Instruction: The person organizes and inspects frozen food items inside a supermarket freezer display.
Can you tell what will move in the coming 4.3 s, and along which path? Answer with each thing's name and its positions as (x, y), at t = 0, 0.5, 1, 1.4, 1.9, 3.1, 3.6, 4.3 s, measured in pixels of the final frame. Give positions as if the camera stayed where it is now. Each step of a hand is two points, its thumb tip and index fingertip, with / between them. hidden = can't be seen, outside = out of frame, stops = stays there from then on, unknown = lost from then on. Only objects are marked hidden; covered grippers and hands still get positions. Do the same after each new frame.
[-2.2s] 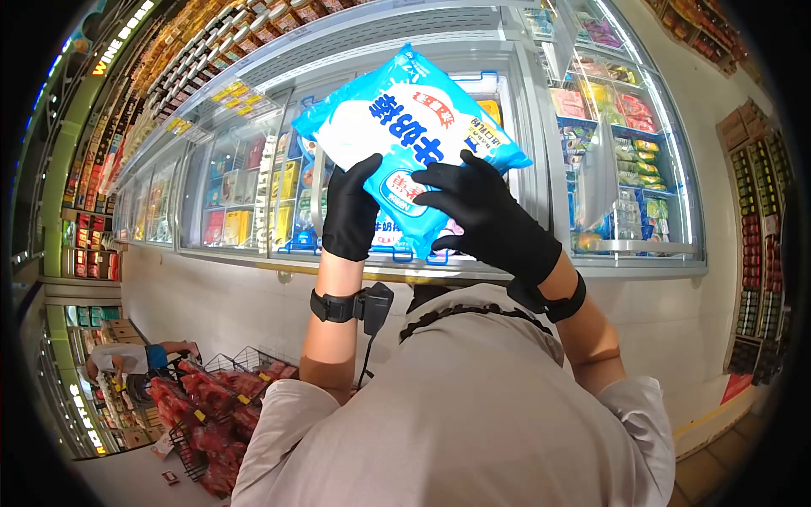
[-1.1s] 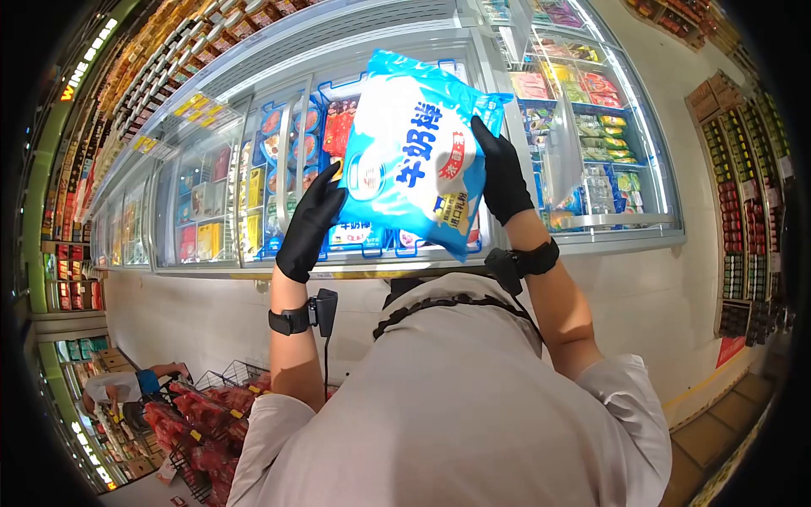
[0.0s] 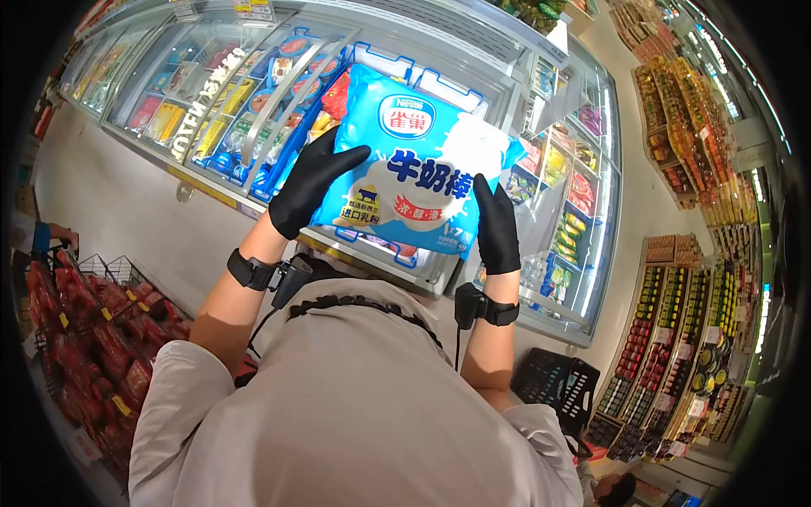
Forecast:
blue and white milk ice cream bar bag: (418, 167) (394, 199) (361, 230) (346, 194) (293, 142) (305, 167) (314, 184) (309, 183)
left hand: (360, 147)/(367, 126) (354, 167)/(359, 172) (327, 212)/(329, 219) (295, 187)/(300, 188) (261, 164)/(270, 164) (316, 149)/(321, 151) (330, 174)/(327, 169) (321, 169)/(318, 165)
right hand: (478, 174)/(472, 166) (445, 205)/(432, 202) (392, 241)/(386, 240) (369, 208)/(371, 209) (322, 157)/(332, 156) (324, 207)/(334, 201) (327, 216)/(335, 209) (333, 178)/(348, 168)

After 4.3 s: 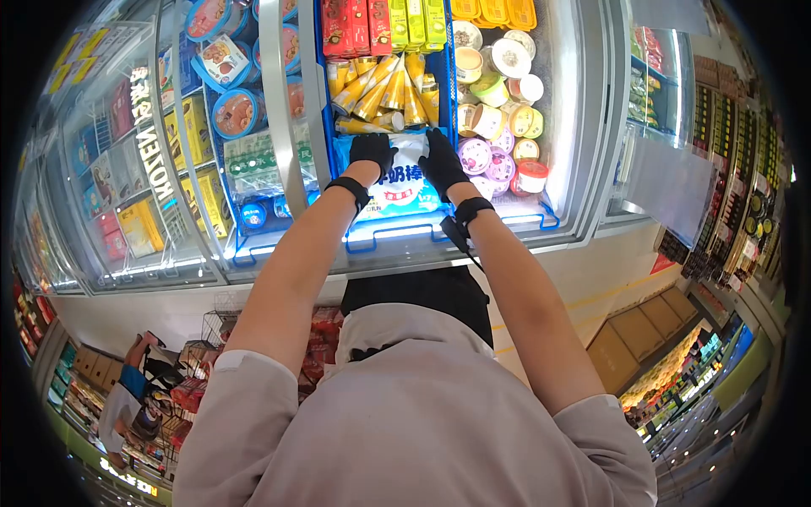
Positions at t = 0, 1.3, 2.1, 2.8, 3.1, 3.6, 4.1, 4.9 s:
yellow wrapped ice cream cone: (413, 101) (413, 101) (413, 101) (397, 84) (408, 69) (422, 88) (405, 67) hidden
left hand: (396, 148)/(383, 140) (408, 136)/(404, 138) (404, 124)/(387, 128) (397, 115)/(397, 117) (415, 79)/(408, 73) (414, 82)/(406, 85) (388, 52)/(386, 53) (348, 56)/(346, 46)
right hand: (425, 158)/(433, 131) (404, 132)/(412, 122) (410, 109)/(412, 101) (405, 73)/(428, 60) (405, 100)/(414, 92) (420, 99)/(435, 87) (450, 82)/(452, 60) (394, 73)/(394, 52)

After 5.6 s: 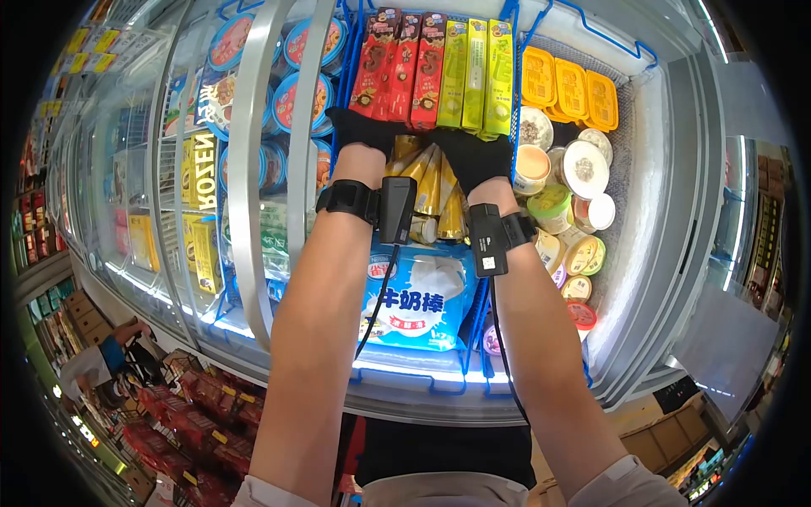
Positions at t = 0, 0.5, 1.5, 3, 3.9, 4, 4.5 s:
left hand: (369, 173)/(369, 169) (379, 171)/(381, 169) (382, 170)/(382, 166) (390, 164)/(385, 164) (504, 194)/(501, 174) (531, 190)/(526, 166) (562, 179)/(561, 158)
right hand: (440, 160)/(439, 141) (449, 136)/(442, 123) (417, 141)/(425, 131) (453, 162)/(459, 164) (515, 232)/(517, 217) (552, 235)/(554, 215) (581, 263)/(591, 237)

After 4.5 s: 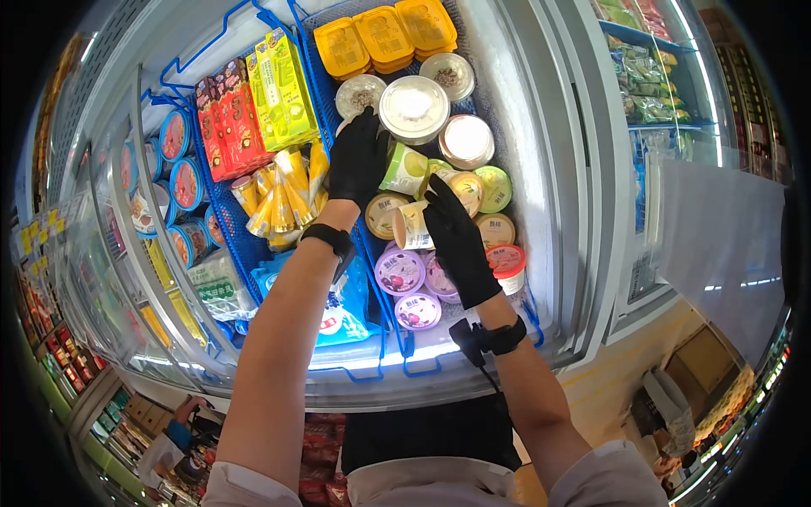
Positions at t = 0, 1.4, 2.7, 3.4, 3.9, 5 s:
brown and white ice cream tub with clear lid: (413, 110) (376, 90) (401, 70) (366, 174) outside hidden
left hand: (385, 134)/(376, 114) (360, 144)/(354, 126) (359, 145)/(355, 127) (329, 216)/(287, 153) unknown
right hand: (427, 213)/(437, 178) (383, 82)/(397, 72) (396, 111)/(391, 92) (403, 179)/(404, 125) unknown

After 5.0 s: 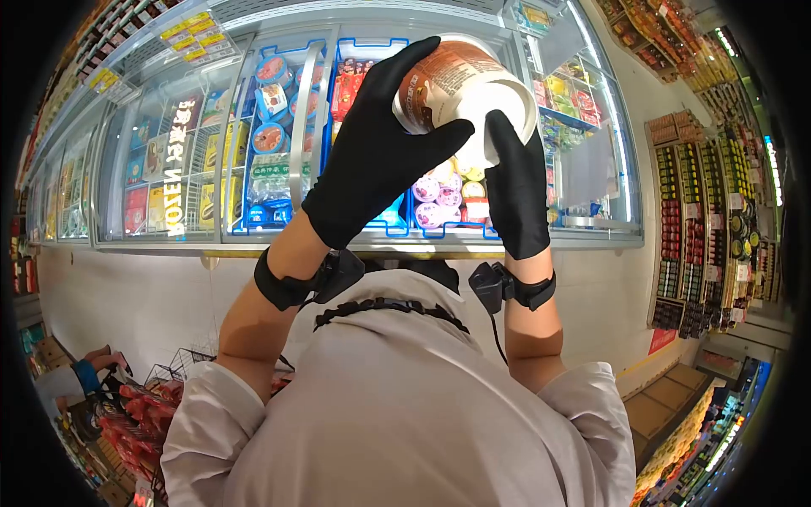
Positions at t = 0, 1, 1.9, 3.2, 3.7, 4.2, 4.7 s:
brown and white ice cream tub with clear lid: (464, 98) (379, 102) (446, 156) (449, 147) (439, 139) (434, 140) (433, 143)
left hand: (462, 131)/(433, 49) (388, 142)/(323, 45) (437, 197)/(464, 82) (433, 221)/(497, 211) (422, 209)/(456, 101) (417, 226)/(461, 170) (425, 230)/(406, 162)
right hand: (481, 121)/(497, 85) (377, 145)/(443, 41) (467, 163)/(441, 114) (469, 215)/(489, 86) (461, 203)/(482, 70) (449, 182)/(468, 77) (452, 192)/(471, 70)

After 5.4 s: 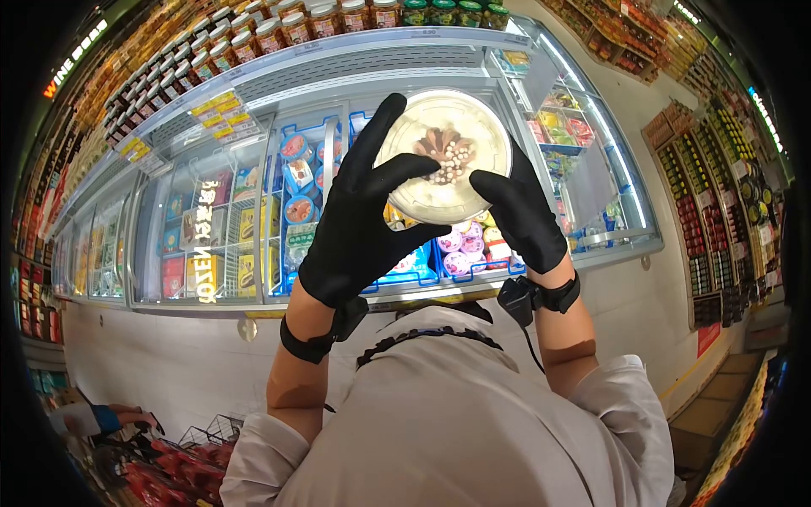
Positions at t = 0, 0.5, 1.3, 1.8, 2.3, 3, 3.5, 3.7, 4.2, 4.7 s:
brown and white ice cream tub with clear lid: (444, 157) (435, 164) (425, 166) (404, 159) (398, 153) (399, 148) (401, 149) (411, 152) (434, 146) (443, 147)
left hand: (443, 220)/(432, 178) (428, 221)/(431, 153) (407, 205)/(415, 133) (415, 204)/(360, 107) (415, 200)/(354, 106) (411, 196)/(344, 104) (411, 197)/(344, 103) (417, 193)/(358, 99) (429, 180)/(389, 93) (443, 195)/(374, 91)
right hand: (462, 179)/(460, 115) (468, 179)/(451, 124) (485, 122)/(434, 135) (432, 167)/(407, 172) (411, 193)/(415, 139) (436, 166)/(433, 127) (432, 169)/(432, 128) (416, 178)/(427, 130) (437, 162)/(440, 131) (429, 196)/(435, 139)

